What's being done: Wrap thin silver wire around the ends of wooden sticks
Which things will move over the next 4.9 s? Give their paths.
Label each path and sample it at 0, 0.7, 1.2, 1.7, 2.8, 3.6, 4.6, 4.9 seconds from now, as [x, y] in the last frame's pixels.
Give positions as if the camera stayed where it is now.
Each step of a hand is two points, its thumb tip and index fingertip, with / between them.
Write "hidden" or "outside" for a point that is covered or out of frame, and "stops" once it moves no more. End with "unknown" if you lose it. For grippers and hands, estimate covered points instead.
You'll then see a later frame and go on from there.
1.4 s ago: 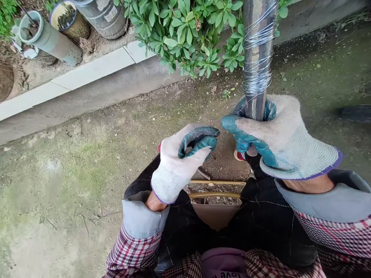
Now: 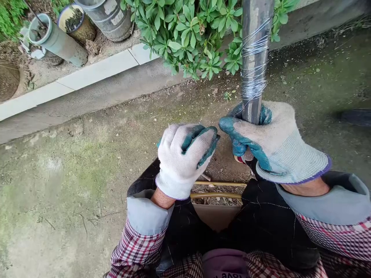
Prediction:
wire-wrapped wooden stick: [254, 71] [248, 73] [269, 75] [248, 76] [251, 76] [276, 69] [269, 81] [265, 79]
left hand: [210, 139]/[213, 132] [209, 138]/[210, 132] [210, 130]/[209, 141] [210, 136]/[211, 133] [206, 140]/[212, 133] [202, 141]/[208, 139] [224, 140]/[216, 139] [215, 140]/[215, 139]
right hand: [217, 121]/[234, 129] [214, 121]/[230, 127] [217, 128]/[234, 131] [211, 125]/[224, 128] [212, 122]/[224, 128] [221, 116]/[239, 122] [215, 125]/[229, 125] [217, 126]/[230, 130]

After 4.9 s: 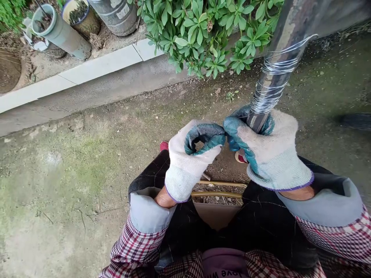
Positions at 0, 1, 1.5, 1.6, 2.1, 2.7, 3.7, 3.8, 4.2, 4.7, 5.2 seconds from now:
wire-wrapped wooden stick: [274, 77] [242, 109] [280, 81] [280, 83] [277, 83] [243, 105] [225, 163] [219, 151] [224, 156] [220, 138] [228, 139]
thin silver wire: hidden [214, 138] [225, 134] [227, 135] [227, 132] [221, 123] hidden hidden hidden hidden hidden
left hand: [220, 138]/[220, 137] [207, 137]/[210, 129] [219, 148]/[217, 143] [222, 150]/[220, 144] [226, 140]/[224, 147] [211, 142]/[214, 141] [203, 168]/[200, 167] [206, 168]/[203, 167] [208, 160]/[207, 158] [216, 157]/[217, 155] [209, 153]/[211, 151]
right hand: [222, 123]/[236, 128] [215, 134]/[225, 147] [230, 119]/[243, 131] [230, 116]/[244, 128] [230, 113]/[241, 126] [230, 130]/[231, 124] [223, 171]/[225, 166] [221, 162]/[224, 158] [236, 176]/[227, 165] [227, 145]/[227, 140] [234, 150]/[234, 143]

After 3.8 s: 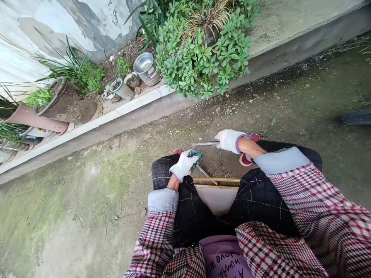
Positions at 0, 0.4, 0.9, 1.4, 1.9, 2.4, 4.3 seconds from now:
wire-wrapped wooden stick: [211, 144] [203, 134] [212, 135] [217, 135] [216, 138] [208, 136] [215, 141]
left hand: [201, 155]/[200, 155] [201, 146]/[201, 146] [208, 146]/[209, 145] [203, 144]/[204, 143] [197, 141]/[199, 140] [208, 147]/[211, 145] [204, 149]/[205, 148]
right hand: [213, 151]/[216, 149] [209, 142]/[209, 143] [217, 139]/[219, 137] [222, 142]/[223, 138] [225, 142]/[226, 140] [213, 139]/[215, 140] [217, 147]/[219, 145]

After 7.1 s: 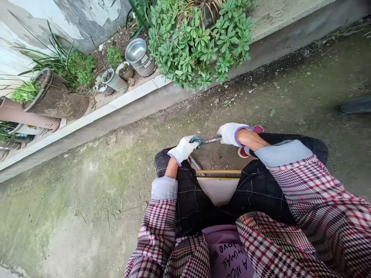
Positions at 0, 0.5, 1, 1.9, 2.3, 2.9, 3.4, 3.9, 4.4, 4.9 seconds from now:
wire-wrapped wooden stick: [214, 140] [205, 137] [213, 127] [214, 135] [210, 127] [206, 123] [205, 122] [205, 125] [205, 124] [204, 123]
left hand: [199, 144]/[203, 143] [198, 143]/[201, 141] [199, 143]/[203, 142] [200, 145]/[201, 144] [200, 144]/[203, 139] [198, 139]/[201, 136] [200, 139]/[196, 138] [200, 137]/[198, 139] [194, 132]/[195, 138] [197, 134]/[196, 137]
right hand: [219, 142]/[220, 141] [212, 146]/[213, 143] [216, 135]/[218, 132] [213, 142]/[214, 138] [216, 133]/[219, 131] [213, 130]/[215, 130] [210, 130]/[211, 129] [211, 133]/[213, 132] [211, 132]/[212, 131] [210, 131]/[210, 130]

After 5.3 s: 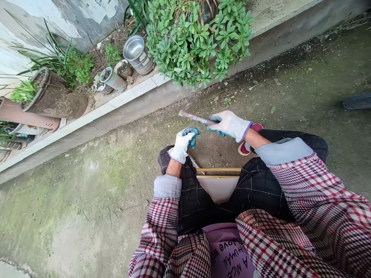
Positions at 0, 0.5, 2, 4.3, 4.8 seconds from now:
wire-wrapped wooden stick: [203, 120] [204, 124] [205, 149] [212, 123] [210, 121]
left hand: [198, 133]/[197, 134] [196, 132]/[195, 135] [201, 141]/[199, 140] stops
right hand: [207, 129]/[209, 128] [208, 132]/[211, 133] [214, 157]/[215, 154] [217, 131]/[218, 129] unknown

